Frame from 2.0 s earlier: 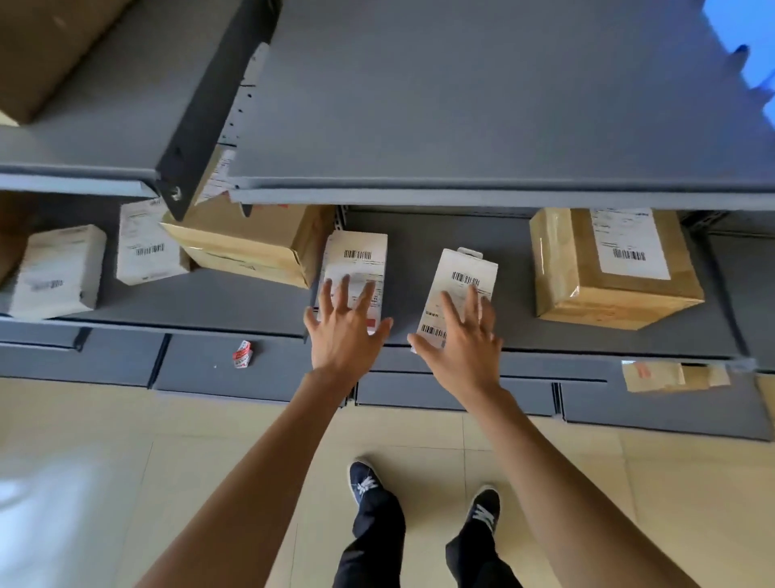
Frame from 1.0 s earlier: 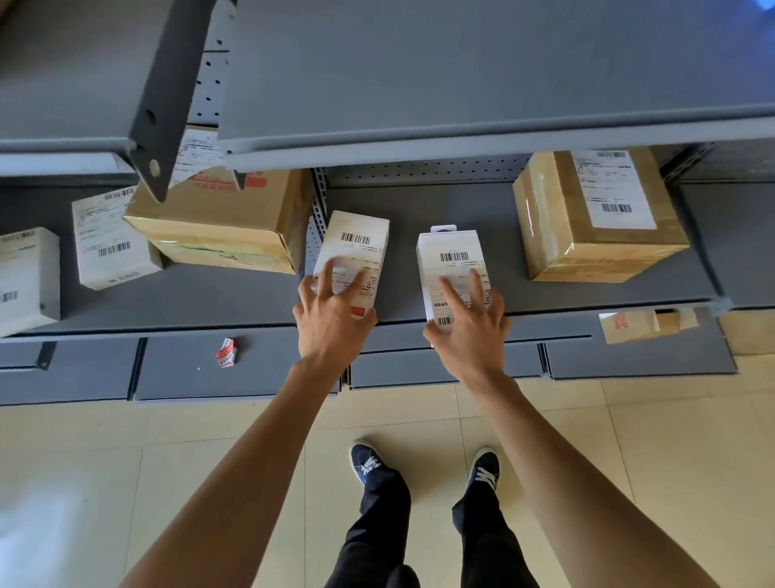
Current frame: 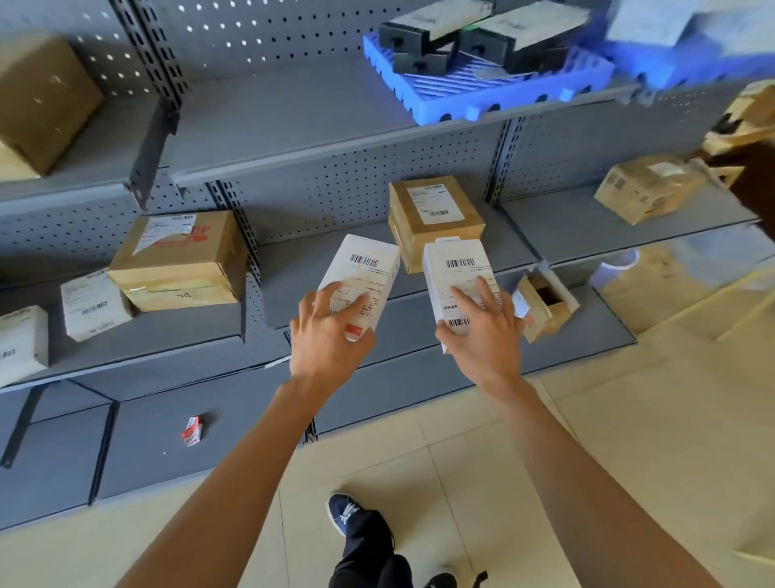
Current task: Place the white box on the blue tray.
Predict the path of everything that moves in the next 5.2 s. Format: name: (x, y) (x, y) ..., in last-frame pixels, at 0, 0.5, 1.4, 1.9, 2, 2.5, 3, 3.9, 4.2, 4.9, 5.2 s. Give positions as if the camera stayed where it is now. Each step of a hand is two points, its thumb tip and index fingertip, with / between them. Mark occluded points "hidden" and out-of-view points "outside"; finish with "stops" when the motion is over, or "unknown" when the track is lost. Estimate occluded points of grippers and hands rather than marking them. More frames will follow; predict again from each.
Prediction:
white box with red mark: (358, 282) (543, 252) outside outside outside outside outside outside outside hidden hidden
white box with hang tab: (461, 282) (670, 299) outside outside outside outside outside outside outside hidden hidden
left hand: (368, 333)/(363, 297) (532, 315)/(536, 273) (726, 34)/outside outside outside outside outside outside (584, 32)/outside (162, 303)/(106, 252) outside
right hand: (441, 324)/(453, 291) (638, 340)/(657, 303) outside outside outside outside outside outside (657, 30)/(637, 17) (254, 275)/(235, 253) (99, 353)/(92, 339)

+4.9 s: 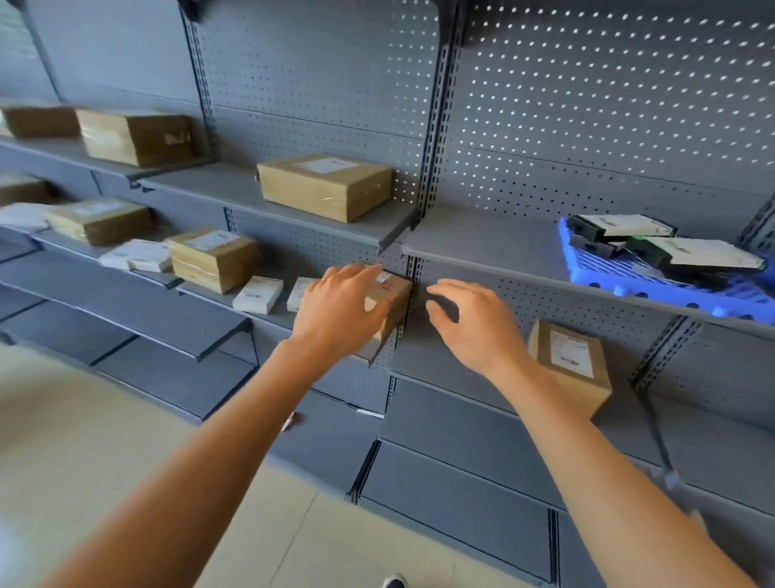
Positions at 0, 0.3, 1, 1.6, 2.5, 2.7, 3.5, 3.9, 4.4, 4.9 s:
flat white labeled box: (258, 295) (258, 295) (258, 295) (258, 295) (258, 295) (272, 310) (268, 312) (268, 310) (299, 308) (396, 353)
flat white labeled box: (302, 293) (302, 293) (302, 293) (302, 293) (302, 293) (305, 293) (300, 303) (291, 305) (326, 318) (425, 411)
left hand: (389, 292)/(381, 262) (300, 299)/(289, 274) (228, 278)/(218, 260) (262, 292)/(259, 279) (271, 305)/(271, 292) (269, 306)/(269, 297) (255, 312)/(261, 299) (248, 313)/(255, 299) (264, 321)/(278, 302) (337, 381)/(367, 357)
right hand: (433, 303)/(429, 290) (344, 302)/(342, 296) (263, 269)/(264, 261) (288, 295)/(291, 289) (292, 316)/(300, 301) (286, 318)/(298, 308) (281, 323)/(294, 313) (274, 322)/(289, 316) (299, 339)/(320, 330) (379, 433)/(415, 425)

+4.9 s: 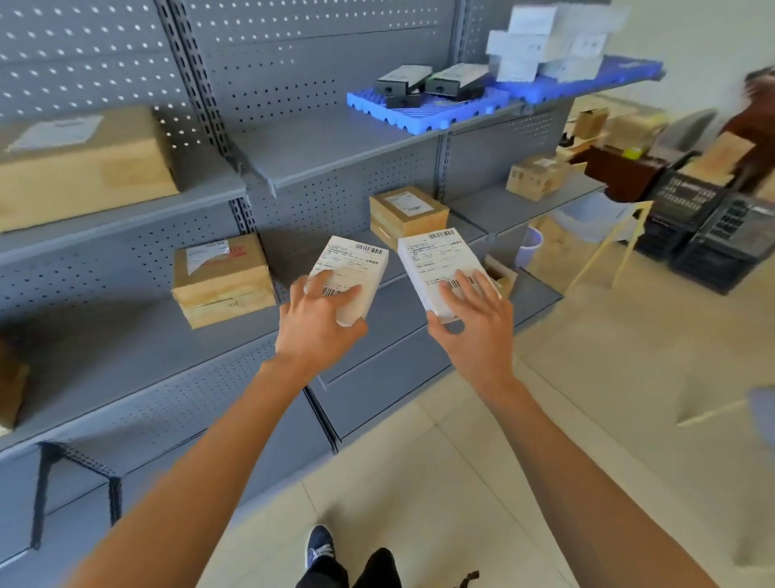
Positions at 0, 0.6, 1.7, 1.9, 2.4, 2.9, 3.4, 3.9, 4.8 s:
flat white labeled box: (348, 278) (512, 227) (663, 140) (687, 133) (676, 84) (652, 43) (626, 33) (605, 46) (624, 43)
flat white labeled box: (446, 272) (632, 240) (748, 163) (768, 155) (738, 99) (692, 64) (664, 40) (638, 43) (643, 46)
left hand: (360, 321)/(358, 286) (509, 271)/(511, 238) (653, 173)/(655, 156) (676, 166)/(676, 149) (670, 115)/(666, 101) (652, 66)/(641, 49) (626, 52)/(615, 44) (606, 60)/(592, 55) (635, 81)/(620, 76)
right hand: (433, 315)/(445, 288) (602, 276)/(618, 256) (718, 189)/(735, 179) (742, 178)/(754, 171) (720, 121)/(730, 112) (681, 81)/(687, 74) (653, 58)/(654, 52) (630, 58)/(624, 54) (631, 91)/(632, 73)

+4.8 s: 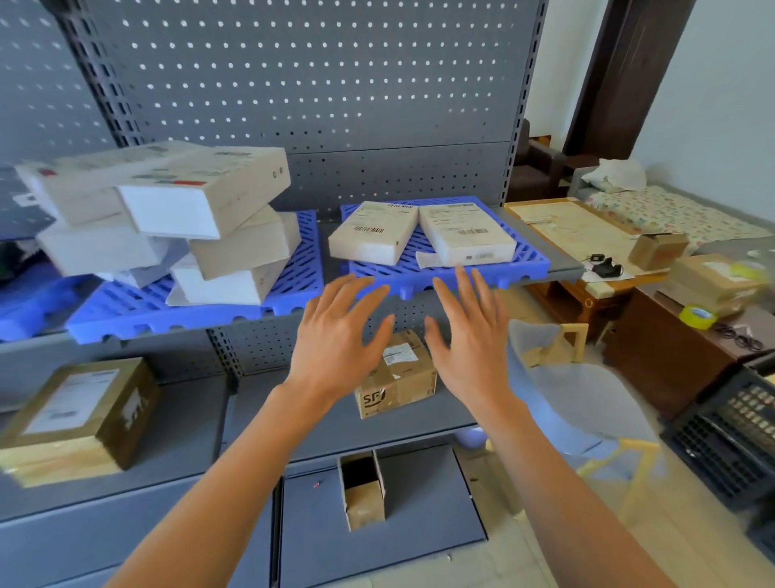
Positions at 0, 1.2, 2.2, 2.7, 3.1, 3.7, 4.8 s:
left hand: (388, 318)/(381, 292) outside unknown
right hand: (431, 319)/(441, 282) outside unknown

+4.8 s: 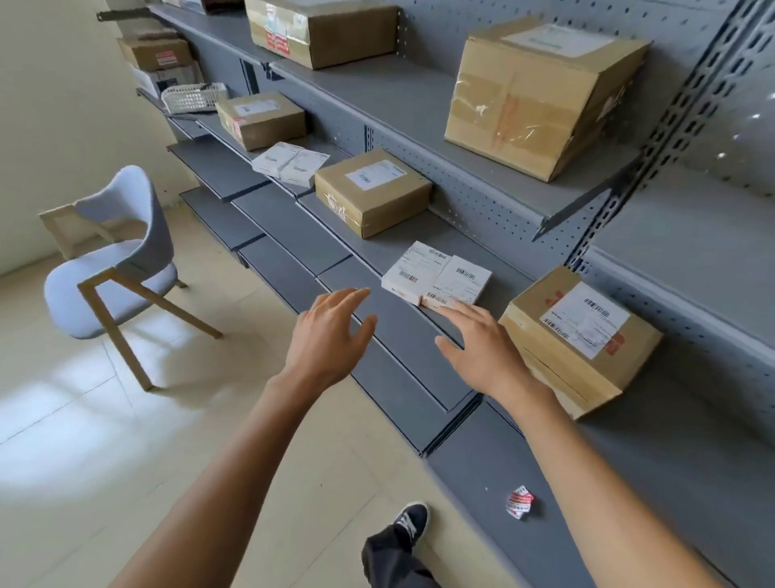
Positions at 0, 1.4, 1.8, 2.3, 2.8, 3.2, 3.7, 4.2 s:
flat white labeled box: (415, 272) (415, 272) (412, 264) (413, 269) (406, 273) (402, 314) (429, 496) outside
flat white box with two barcodes: (458, 285) (458, 285) (453, 288) (452, 298) (435, 310) (436, 390) outside outside
left hand: (376, 313)/(366, 284) (396, 295)/(411, 284) (403, 282)/(410, 270) (398, 295)/(411, 273) (385, 298)/(402, 277) (364, 348)/(390, 325) (341, 548)/(408, 514) outside
right hand: (439, 334)/(440, 300) (430, 321)/(445, 297) (418, 299)/(451, 285) (415, 308)/(442, 299) (397, 327)/(429, 308) (381, 402)/(414, 392) outside outside

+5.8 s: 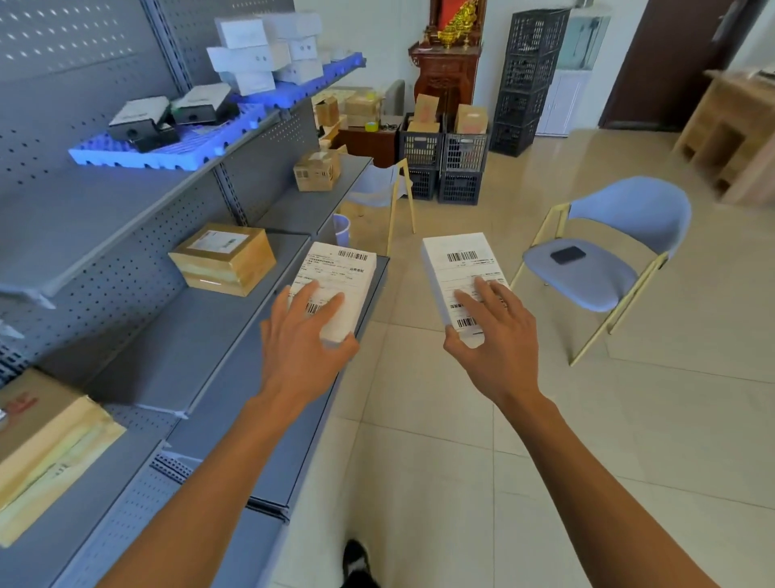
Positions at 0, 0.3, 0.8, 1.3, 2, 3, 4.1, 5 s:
flat white labeled box: (332, 290) (330, 226) (376, 160) (430, 123) (416, 87) (355, 25) (334, 27) (360, 21)
flat white box with two barcodes: (466, 282) (442, 220) (463, 165) (495, 126) (466, 94) (381, 25) (361, 19) (379, 16)
left hand: (350, 339)/(336, 298) (348, 269)/(337, 243) (384, 199)/(377, 180) (433, 156)/(423, 141) (422, 110)/(410, 105) (356, 48)/(340, 42) (329, 53)/(320, 40) (365, 75)/(348, 68)
right hand: (451, 329)/(462, 297) (433, 260)/(441, 235) (451, 200)/(461, 181) (485, 154)/(490, 142) (460, 119)/(464, 108) (376, 45)/(372, 40) (349, 50)/(342, 36) (369, 73)/(356, 70)

